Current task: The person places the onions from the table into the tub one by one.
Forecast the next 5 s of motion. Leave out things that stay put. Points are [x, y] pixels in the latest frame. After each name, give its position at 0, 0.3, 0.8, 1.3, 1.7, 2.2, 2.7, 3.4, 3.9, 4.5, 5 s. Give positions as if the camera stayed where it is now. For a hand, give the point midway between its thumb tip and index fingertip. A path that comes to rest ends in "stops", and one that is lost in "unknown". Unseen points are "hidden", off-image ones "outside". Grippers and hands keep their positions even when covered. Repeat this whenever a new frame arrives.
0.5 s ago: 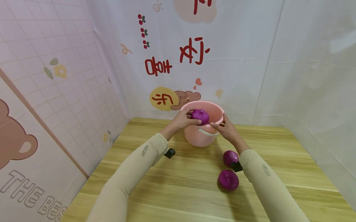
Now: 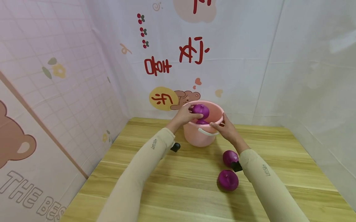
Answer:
purple onion: [201, 112] [202, 111] [200, 108] [196, 119] stops
left hand: [202, 109] [202, 108] [199, 106] [198, 105] [200, 104] [201, 106] [203, 111] [201, 121] [202, 136] [205, 146] [198, 134]

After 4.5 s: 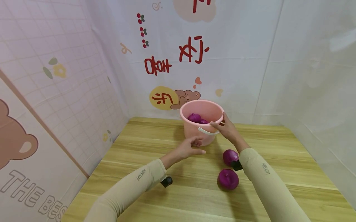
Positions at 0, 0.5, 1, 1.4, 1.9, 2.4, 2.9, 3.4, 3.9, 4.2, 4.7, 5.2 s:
purple onion: [230, 157] [230, 157] [230, 157] [230, 157] [230, 157] [230, 157] [230, 157] [230, 157] [232, 157] [231, 155] [231, 143] [231, 126]
left hand: [205, 146] [198, 133] [194, 122] stops
right hand: [218, 116] [218, 116] [218, 116] [218, 116] [221, 116] [232, 125] [236, 142] [237, 156] [233, 158] [233, 156] [233, 143] [233, 125]

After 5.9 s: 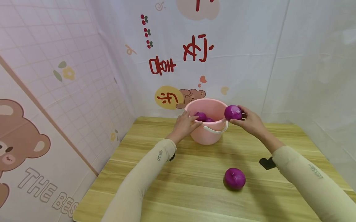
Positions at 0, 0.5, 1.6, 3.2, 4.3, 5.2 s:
purple onion: [233, 113] [224, 108] [213, 118] stops
right hand: [235, 113] [227, 107] [225, 109] [231, 139] [236, 172] [232, 178]

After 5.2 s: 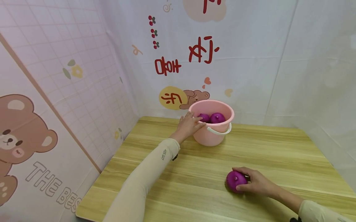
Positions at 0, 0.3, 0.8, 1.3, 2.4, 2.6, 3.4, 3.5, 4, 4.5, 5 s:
purple onion: [236, 181] [237, 176] [236, 157] [235, 137] [226, 110] [224, 111] hidden hidden hidden hidden hidden
right hand: [236, 179] [236, 174] [237, 154] [236, 134] [227, 105] [225, 106] [224, 108] [225, 108] [237, 107] [256, 117] [261, 129]

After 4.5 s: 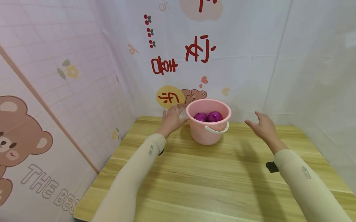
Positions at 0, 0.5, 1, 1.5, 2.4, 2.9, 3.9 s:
pink plastic tub with white handle: [208, 122] [208, 122] [208, 122] [208, 122] [208, 122] [208, 122] [221, 130]
left hand: [187, 112] [175, 116] [169, 128] [169, 133] [169, 134] [169, 135] [205, 132]
right hand: [252, 117] [258, 128] [251, 138] [249, 139] stops

